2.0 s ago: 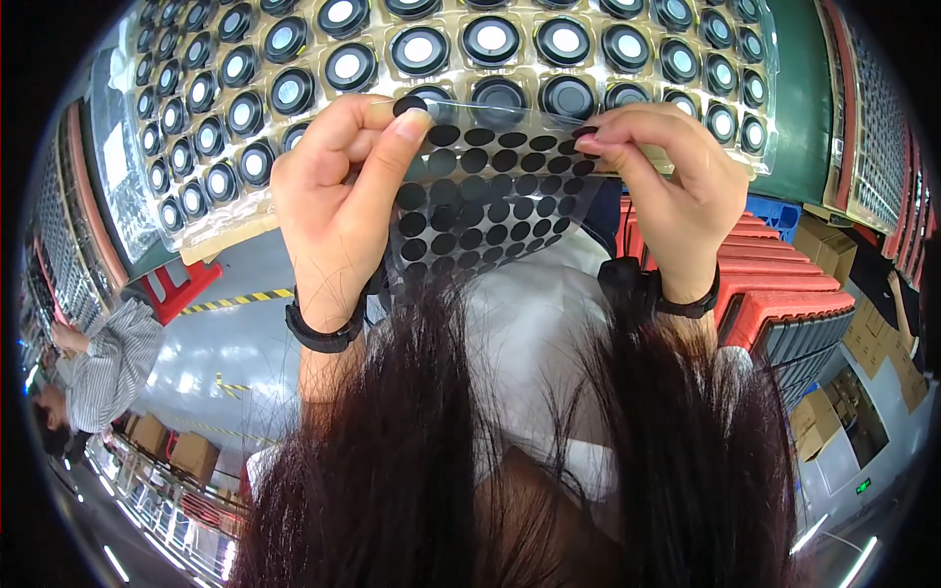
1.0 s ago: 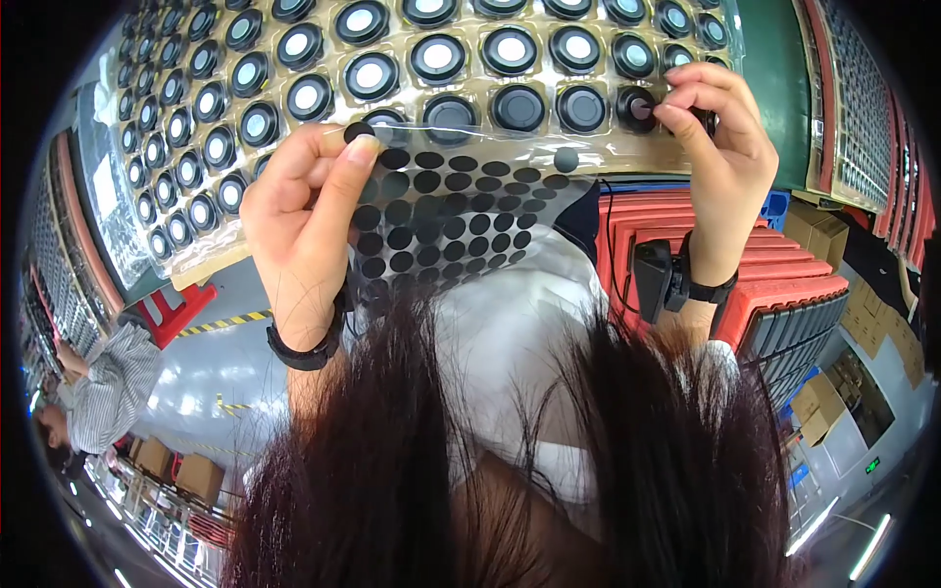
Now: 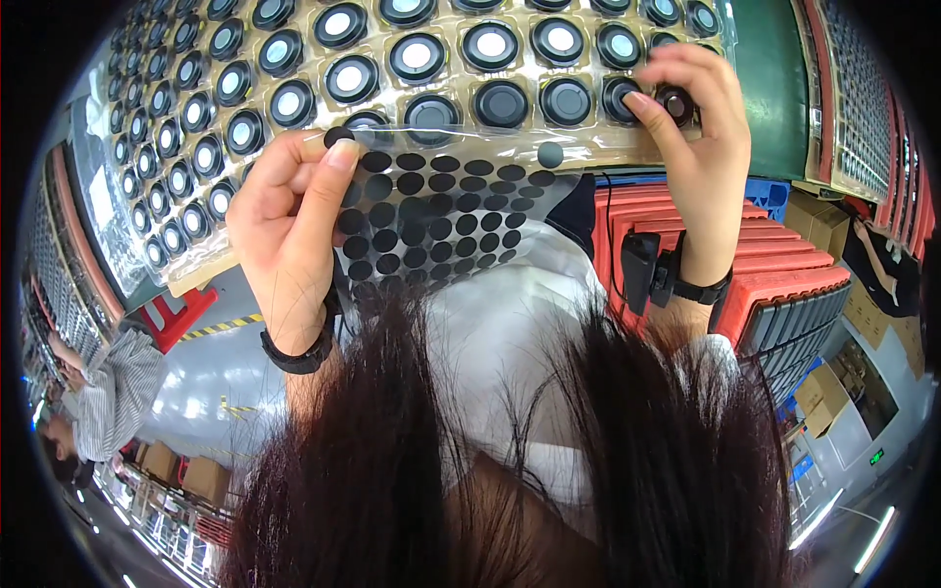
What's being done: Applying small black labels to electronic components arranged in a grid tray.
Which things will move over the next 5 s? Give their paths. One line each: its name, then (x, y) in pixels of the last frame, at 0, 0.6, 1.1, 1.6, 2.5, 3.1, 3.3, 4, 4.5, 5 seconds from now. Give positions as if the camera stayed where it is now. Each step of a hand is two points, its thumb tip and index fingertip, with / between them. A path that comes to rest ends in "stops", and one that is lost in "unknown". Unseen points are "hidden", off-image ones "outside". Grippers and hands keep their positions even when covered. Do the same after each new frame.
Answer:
clear sheet of black round labels: (435, 213) (425, 220) (434, 209) (446, 202) (450, 195) (567, 230) (572, 229) (583, 221) (585, 221) (601, 218)
small black round label: (550, 154) (545, 148) (554, 150) (682, 108) (678, 102) (674, 109) stops
small black round label: (338, 138) (328, 146) (335, 135) (337, 132) (334, 125) (580, 140) (589, 142) (591, 146) (588, 153) (606, 211)
left hand: (343, 146)/(340, 152) (331, 155)/(328, 165) (338, 147)/(339, 152) (336, 138)/(340, 148) (337, 130)/(337, 141) (563, 154)/(549, 145) (570, 150)/(565, 147) (568, 144)/(564, 143) (566, 149)/(561, 157) (572, 209)/(567, 173)
right hand: (641, 92)/(648, 67) (540, 161)/(551, 128) (570, 144)/(579, 137) (701, 106)/(707, 98) (690, 99)/(702, 81) (607, 154)/(623, 117) (598, 161)/(618, 130) (605, 151)/(624, 127) (600, 150)/(619, 123) (604, 203)/(641, 183)

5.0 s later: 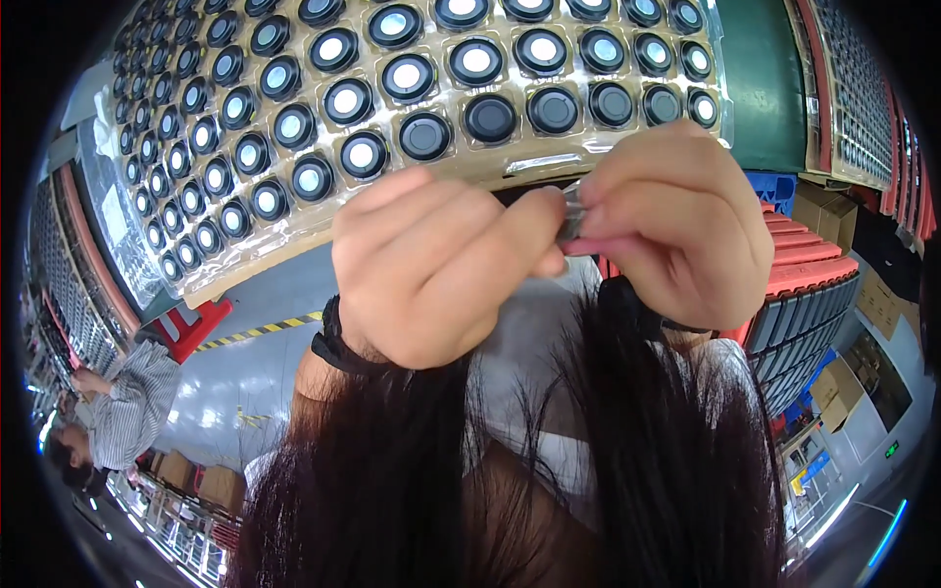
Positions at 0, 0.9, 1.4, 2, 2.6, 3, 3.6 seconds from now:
clear sheet of black round labels: (566, 228) (528, 256) (538, 260) (534, 256) stops
small black round label: (570, 220) (579, 315) (586, 322) (582, 312) stops
left hand: (540, 221)/(531, 189) (529, 325)/(496, 276) (533, 322)/(510, 283) (550, 329)/(504, 270) (543, 323)/(505, 272) (545, 333)/(512, 268) (544, 337)/(509, 268)
right hand: (573, 212)/(597, 194) (561, 305)/(596, 305) (554, 311)/(601, 317) (552, 315)/(604, 308) unknown

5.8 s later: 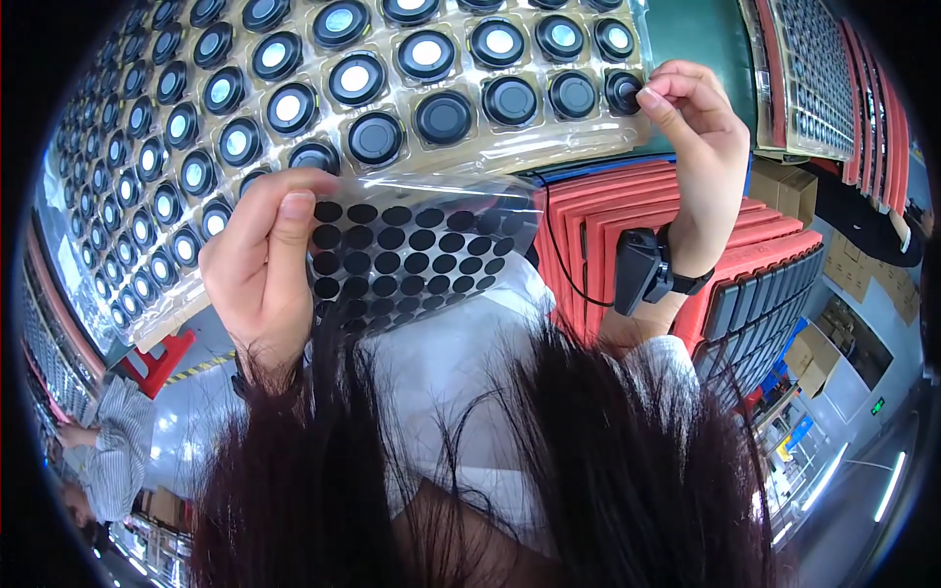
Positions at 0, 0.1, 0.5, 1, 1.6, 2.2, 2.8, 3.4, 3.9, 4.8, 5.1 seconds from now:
clear sheet of black round labels: hidden hidden (413, 251) (391, 260) (237, 349) (216, 357) (238, 335) (244, 317) (265, 327) (261, 323) (259, 319)
small black round label: hidden hidden hidden hidden hidden (258, 252) (275, 236) (276, 217) (281, 123) stops
right hand: (640, 96)/(646, 85) (641, 95)/(646, 85) (640, 89)/(644, 83) (629, 72)/(666, 29) (284, 295)/(233, 228) (224, 322)/(212, 291) (234, 301)/(227, 282) (223, 259)/(213, 250) (227, 154)/(221, 142) (231, 161)/(224, 155) (233, 175)/(225, 147)

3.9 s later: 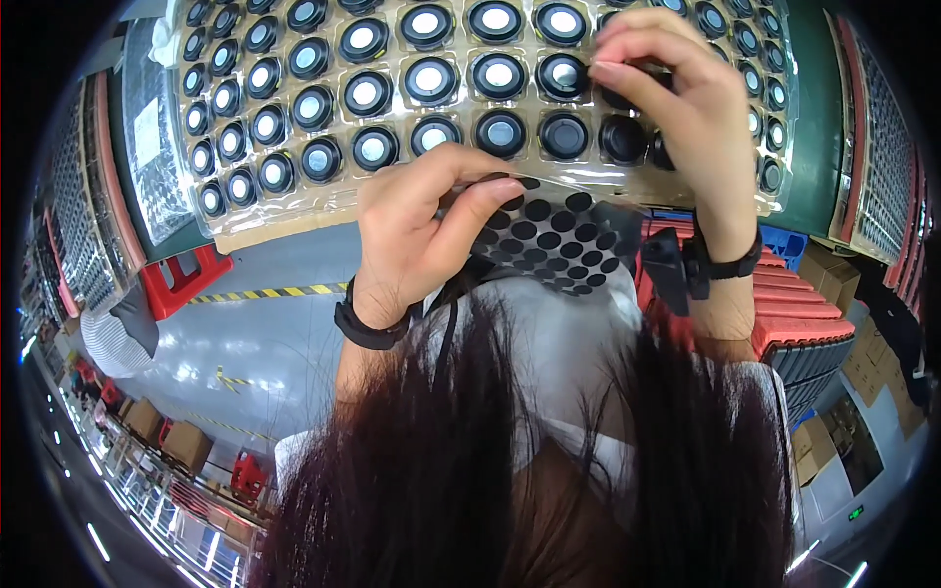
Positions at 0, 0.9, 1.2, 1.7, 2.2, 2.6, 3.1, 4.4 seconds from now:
clear sheet of black round labels: (551, 232) (538, 228) (542, 223) (573, 201) (594, 205) (599, 199) (598, 194) (622, 190)
small black round label: hidden hidden hidden (597, 162) (622, 176) (629, 84) stops
left hand: (505, 177)/(496, 170) (512, 186)/(496, 172) (508, 179)/(494, 166) (523, 149)/(515, 139) (552, 131)/(541, 121) (550, 128)/(536, 120) (550, 128)/(537, 116) (563, 123)/(555, 117)
right hand: (606, 77)/(607, 65) (573, 79)/(578, 71) (596, 94)/(605, 70) (599, 179)/(619, 148) (648, 151)/(661, 142) (653, 86)/(660, 75) (646, 84)/(653, 75) (694, 155)/(709, 152)

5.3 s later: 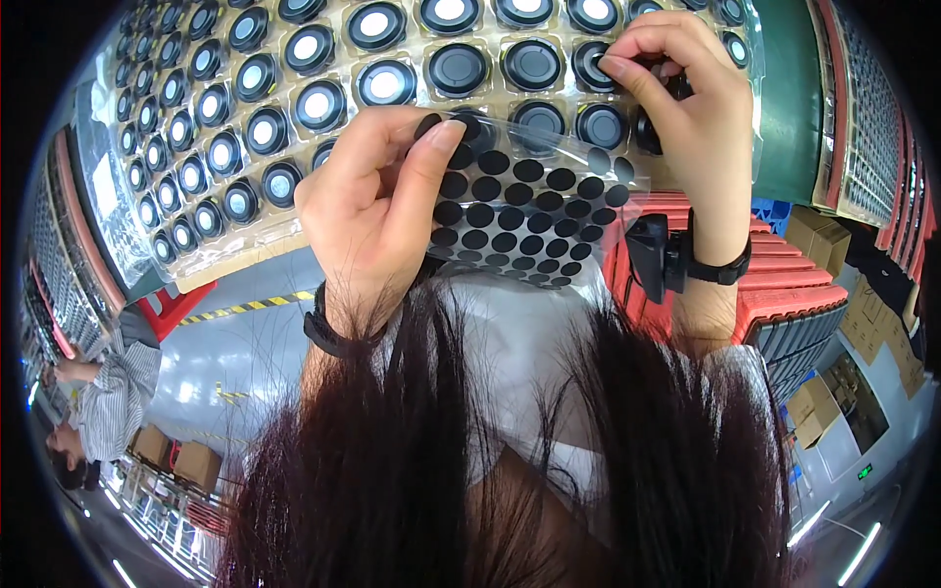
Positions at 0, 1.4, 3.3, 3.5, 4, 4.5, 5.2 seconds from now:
clear sheet of black round labels: (522, 203) (533, 200) (526, 199) (538, 192) (542, 191) (547, 188) (501, 235)
small black round label: (622, 171) (662, 78) (656, 69) stops
small black round label: hidden (624, 161) (606, 156) (634, 179) (702, 82) stops
right hand: (610, 80)/(618, 43) (690, 84)/(697, 73) (624, 155)/(644, 145) (653, 157)/(675, 148) (728, 82)/(733, 78) (727, 79)/(733, 74) (483, 156)/(487, 97)

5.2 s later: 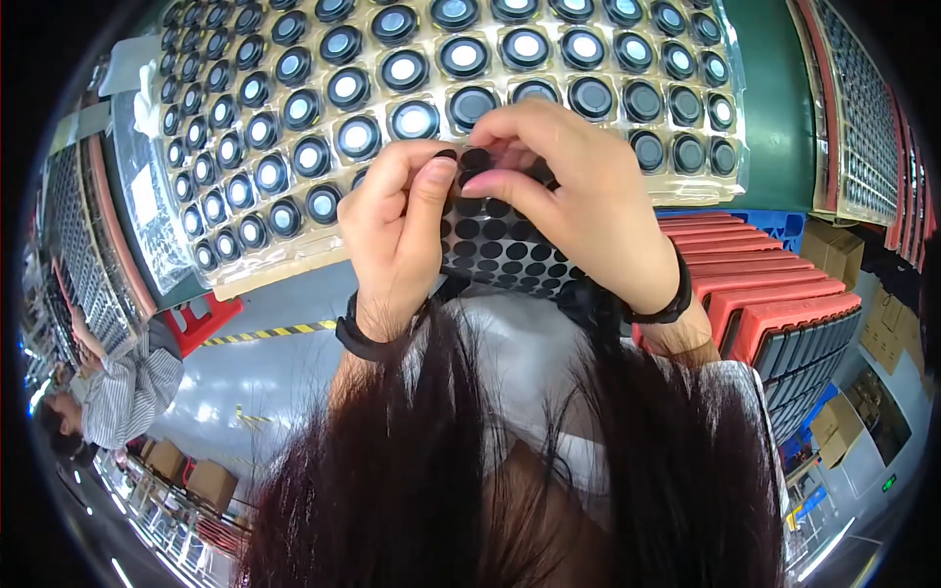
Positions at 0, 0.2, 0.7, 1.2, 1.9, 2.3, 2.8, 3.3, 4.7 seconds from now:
clear sheet of black round labels: (507, 238) (493, 235) (542, 213) (555, 212) (555, 210) (554, 212) (532, 233) (411, 283) (376, 281)
small black round label: (475, 160) (468, 159) (696, 87) (722, 108) (718, 105) (716, 116) stops
small black round label: (447, 157) (437, 159) (455, 151) (464, 146) (466, 140) (464, 141) (449, 165) (372, 233) (376, 152)
left hand: (444, 158)/(448, 157) (420, 156)/(440, 153) (438, 143)/(461, 142) (450, 136)/(462, 141) (453, 132)/(464, 138) (452, 134)/(464, 139) (431, 161)/(449, 162) (342, 238)/(365, 223) (333, 248)/(350, 241)
right hand: (492, 178)/(493, 134) (470, 171)/(474, 136) (693, 94)/(703, 87) (742, 109)/(744, 106) (734, 105)/(738, 102) (742, 98)/(753, 83) (683, 141)/(707, 106) (386, 228)/(375, 214) (386, 150)/(389, 141)

